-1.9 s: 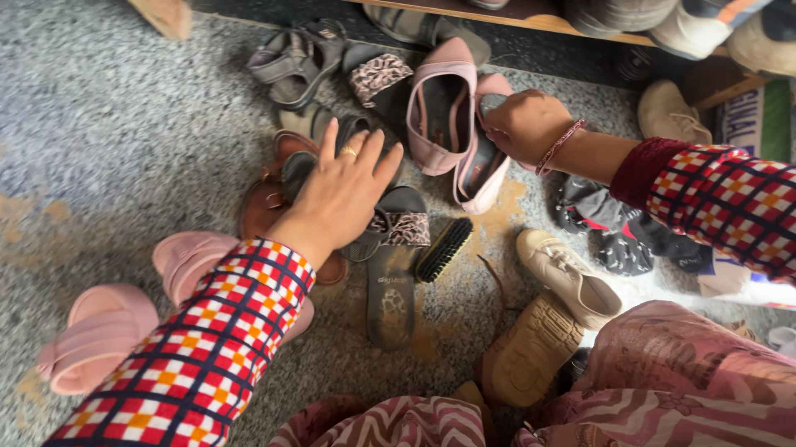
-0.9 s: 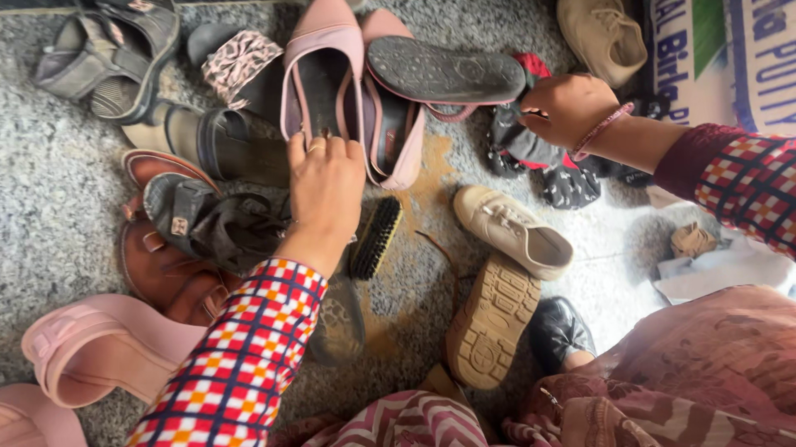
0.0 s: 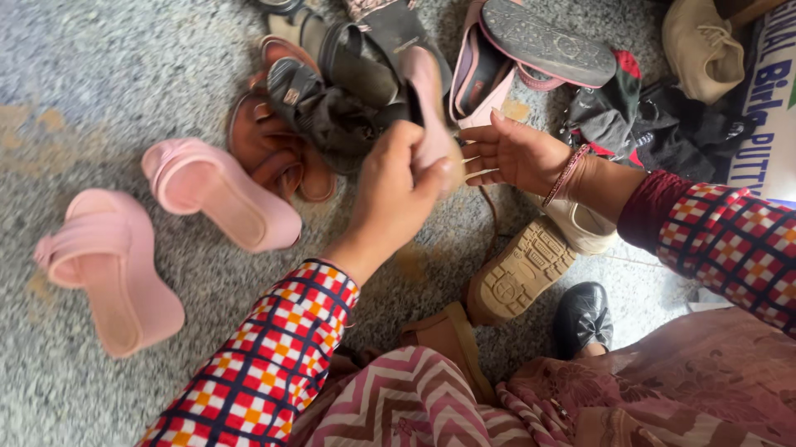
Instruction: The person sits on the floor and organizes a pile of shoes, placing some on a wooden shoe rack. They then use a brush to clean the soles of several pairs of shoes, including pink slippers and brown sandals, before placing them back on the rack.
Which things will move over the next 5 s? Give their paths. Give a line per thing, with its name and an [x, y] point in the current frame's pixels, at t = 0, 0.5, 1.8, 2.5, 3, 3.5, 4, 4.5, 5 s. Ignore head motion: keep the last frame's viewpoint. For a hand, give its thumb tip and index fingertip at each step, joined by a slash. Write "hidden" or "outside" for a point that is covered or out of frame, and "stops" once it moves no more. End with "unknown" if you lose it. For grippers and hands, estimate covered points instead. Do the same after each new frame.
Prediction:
pink pointed flat shoe: [427, 109] [418, 133] [450, 111] [429, 126] stops
pink platform slipper with buckle: [224, 192] [224, 192] [181, 218] [224, 225] [233, 204] [238, 235] [220, 222] stops
pink platform slipper with buckle: [114, 271] [114, 271] [114, 271] [114, 271] [114, 271] [114, 271] [114, 271] [93, 289] [166, 266]
shoe brush with black bristles: [434, 184] [434, 184] [434, 184] hidden hidden [407, 181] [243, 224] [228, 230] [392, 159]
left hand: [445, 162]/[420, 148] [472, 219]/[448, 206] [278, 214]/[173, 205] [273, 230]/[217, 227] [279, 199]/[272, 209] [242, 168]/[227, 172] [175, 245]/[150, 239] [149, 328]/[71, 337] [212, 239]/[177, 241]
right hand: [496, 113]/[453, 138] [452, 127]/[417, 132] [474, 97]/[492, 69] [414, 217]/[394, 197] [428, 201]/[425, 196] [399, 196]/[392, 175] [271, 234]/[254, 209] [256, 249]/[234, 219] [395, 172]/[379, 141]

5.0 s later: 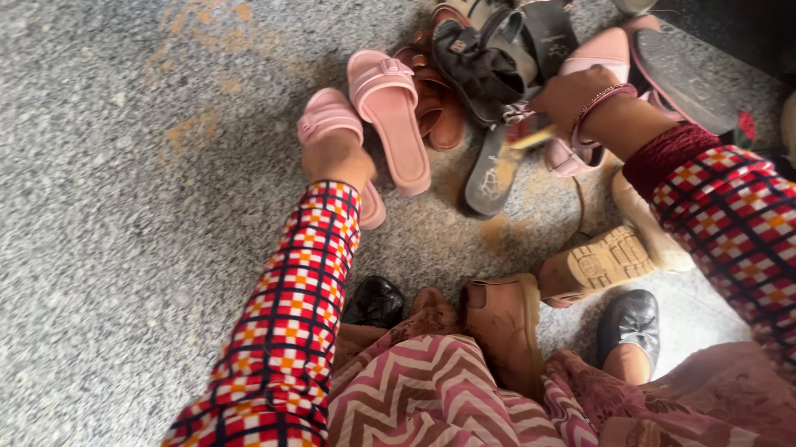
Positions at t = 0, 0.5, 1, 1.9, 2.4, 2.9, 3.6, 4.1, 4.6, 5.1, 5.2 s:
pink platform slipper with buckle: [389, 118] [377, 112] [440, 23] outside outside outside outside outside [659, 80] [549, 102] [548, 107]
pink platform slipper with buckle: [336, 137] [350, 146] stops
shoe brush with black bristles: [532, 129] [486, 170] [521, 37] outside [560, 116] outside [612, 66] outside outside [655, 29] [649, 38]
left hand: [357, 142]/[331, 132] [376, 71]/[374, 72] [416, 16]/[422, 23] outside outside outside outside outside outside [517, 17]/[522, 16] outside/[494, 21]
right hand: [538, 135]/[532, 108] [501, 196]/[500, 149] [515, 82]/[544, 68] outside [591, 140]/[594, 101] [574, 54]/outside [577, 73]/[599, 85] outside outside [687, 71]/[661, 4] [675, 76]/[652, 16]

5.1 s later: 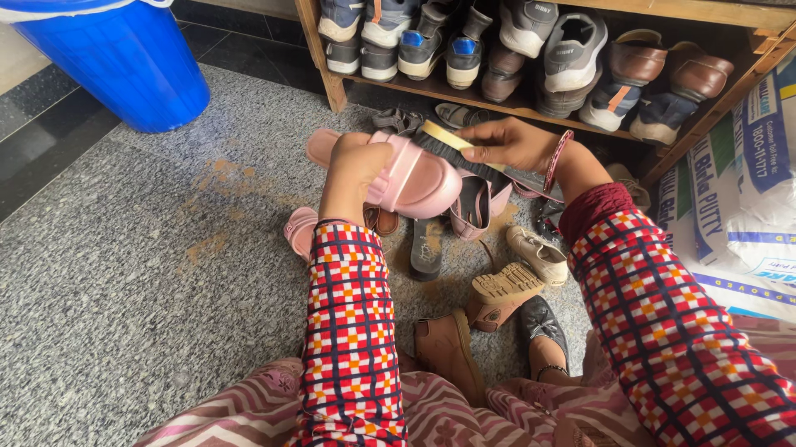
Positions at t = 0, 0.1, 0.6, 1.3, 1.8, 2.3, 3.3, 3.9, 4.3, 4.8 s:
pink platform slipper with buckle: [396, 171] [399, 176] [429, 158] [422, 153] [381, 130] [377, 131] [411, 220] [403, 237] stops
pink platform slipper with buckle: [301, 233] [301, 233] [301, 233] [301, 233] [301, 233] [301, 233] [301, 233] [345, 195] [350, 217] [351, 222]
shoe brush with black bristles: [455, 147] [456, 151] [444, 113] [471, 76] [399, 107] [450, 61] [427, 186] [417, 204] stops
left hand: [386, 149]/[392, 150] [378, 138]/[380, 155] [417, 135]/[391, 160] [386, 123]/[370, 149] [342, 123]/[362, 126] [330, 127]/[352, 121] [389, 219]/[403, 218] [351, 255]/[316, 258] [348, 232]/[327, 242] [335, 234]/[334, 238]
right hand: [466, 157]/[452, 136] [465, 161]/[453, 142] [464, 134]/[451, 103] [473, 110]/[496, 77] [430, 137]/[415, 97] [463, 85]/[464, 71] [433, 177]/[443, 196] [418, 194]/[430, 207] [417, 195]/[425, 207] [422, 193]/[431, 204]

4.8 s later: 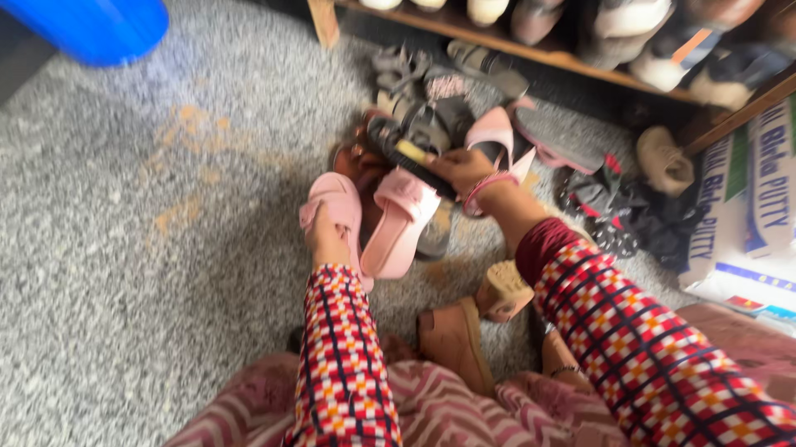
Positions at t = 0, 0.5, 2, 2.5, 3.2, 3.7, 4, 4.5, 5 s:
pink platform slipper with buckle: [336, 217] [357, 176] [307, 69] [318, 37] [452, 173] [444, 214] [433, 220] [437, 118] [361, 63]
shoe brush with black bristles: [420, 164] [428, 73] [466, 98] [412, 138] [559, 51] [522, 75] [536, 52] outside [408, 44]
left hand: [323, 198]/[323, 201] [328, 112]/[334, 113] [250, 38]/outside [264, 24]/outside [388, 55]/[408, 47] [389, 94]/[434, 67] [377, 76]/[427, 47] [372, 37]/[386, 28] [343, 40]/[346, 21]
right hand: [427, 157]/[438, 169] [426, 111]/[450, 82] [435, 132]/[462, 103] [407, 164]/[425, 125] [613, 92]/[571, 7] [531, 107]/[524, 58] [579, 94]/[546, 28] [589, 22]/outside [410, 109]/[427, 22]

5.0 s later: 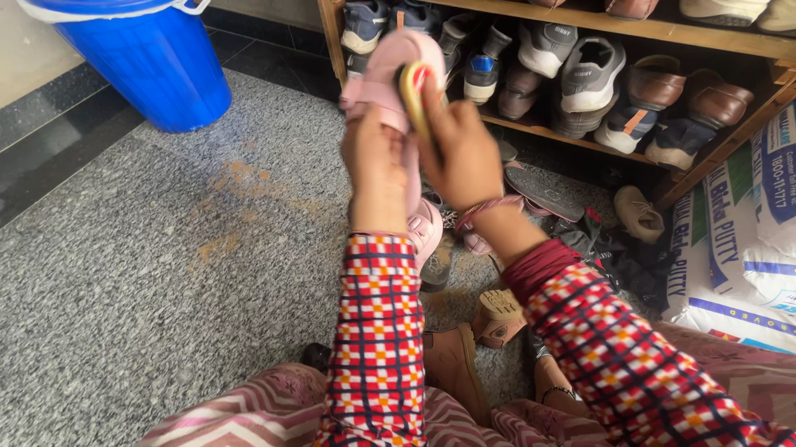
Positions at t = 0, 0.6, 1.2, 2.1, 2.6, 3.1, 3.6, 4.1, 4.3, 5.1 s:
pink platform slipper with buckle: [392, 102] [366, 98] [327, 82] [475, 197] [472, 201] [375, 128] [354, 158] [357, 135] [338, 130] [343, 129]
shoe brush with black bristles: [418, 99] [466, 69] [426, 195] [499, 132] [494, 158] [524, 46] [407, 139] [431, 67] [429, 67] [423, 93]
left hand: [374, 103]/[375, 92] [330, 99]/[328, 81] [297, 84]/[296, 69] [488, 201]/[487, 192] [461, 200]/[477, 188] [427, 121]/[408, 104] [356, 120]/[357, 115] [366, 85]/[346, 85] [385, 84]/[346, 79] [327, 96]/[319, 98]
right hand: [418, 140]/[429, 87] [449, 104]/[488, 45] [431, 209]/[426, 184] [508, 153]/[494, 113] [519, 177]/[491, 144] [525, 80]/[537, 36] [418, 168]/[408, 132] [444, 105]/[442, 60] [431, 108]/[430, 55] [438, 132]/[418, 67]

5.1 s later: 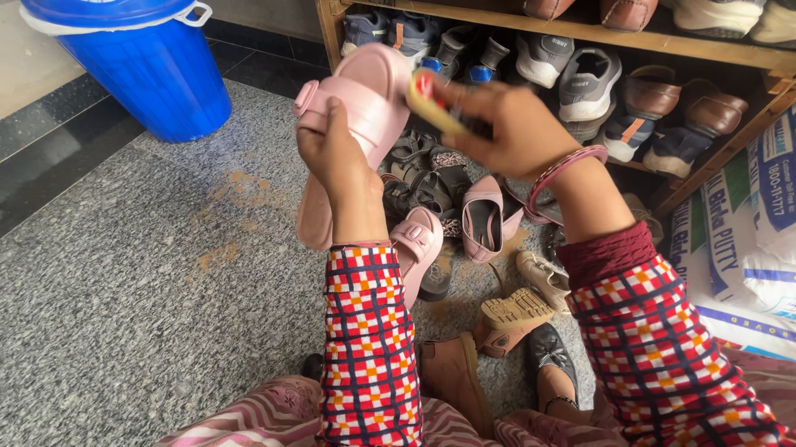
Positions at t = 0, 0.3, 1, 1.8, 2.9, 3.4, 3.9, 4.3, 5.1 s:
pink platform slipper with buckle: [417, 251] [417, 251] [417, 251] [417, 251] [432, 195] [441, 183] [453, 197] [456, 210] [455, 211]
pink platform slipper with buckle: [352, 137] [369, 129] [369, 124] [356, 219] [378, 266] [408, 250] [391, 257] [394, 263] [403, 258]
shoe brush with black bristles: [435, 104] [407, 113] [406, 113] [467, 232] [448, 223] hidden hidden hidden hidden
left hand: [337, 104]/[329, 105] [359, 101]/[353, 102] [353, 109]/[339, 97] [338, 186]/[338, 177] [377, 256]/[362, 275] [397, 242]/[390, 245] [411, 265]/[399, 267] [411, 294]/[382, 308] [425, 288]/[408, 297]
right hand: [448, 142]/[431, 79] [422, 158]/[411, 84] [412, 153]/[409, 85] [465, 245]/[477, 235] [428, 264]/[441, 225] [467, 231]/[467, 212] [446, 259]/[482, 231] [436, 288]/[480, 255] [440, 295]/[479, 254]

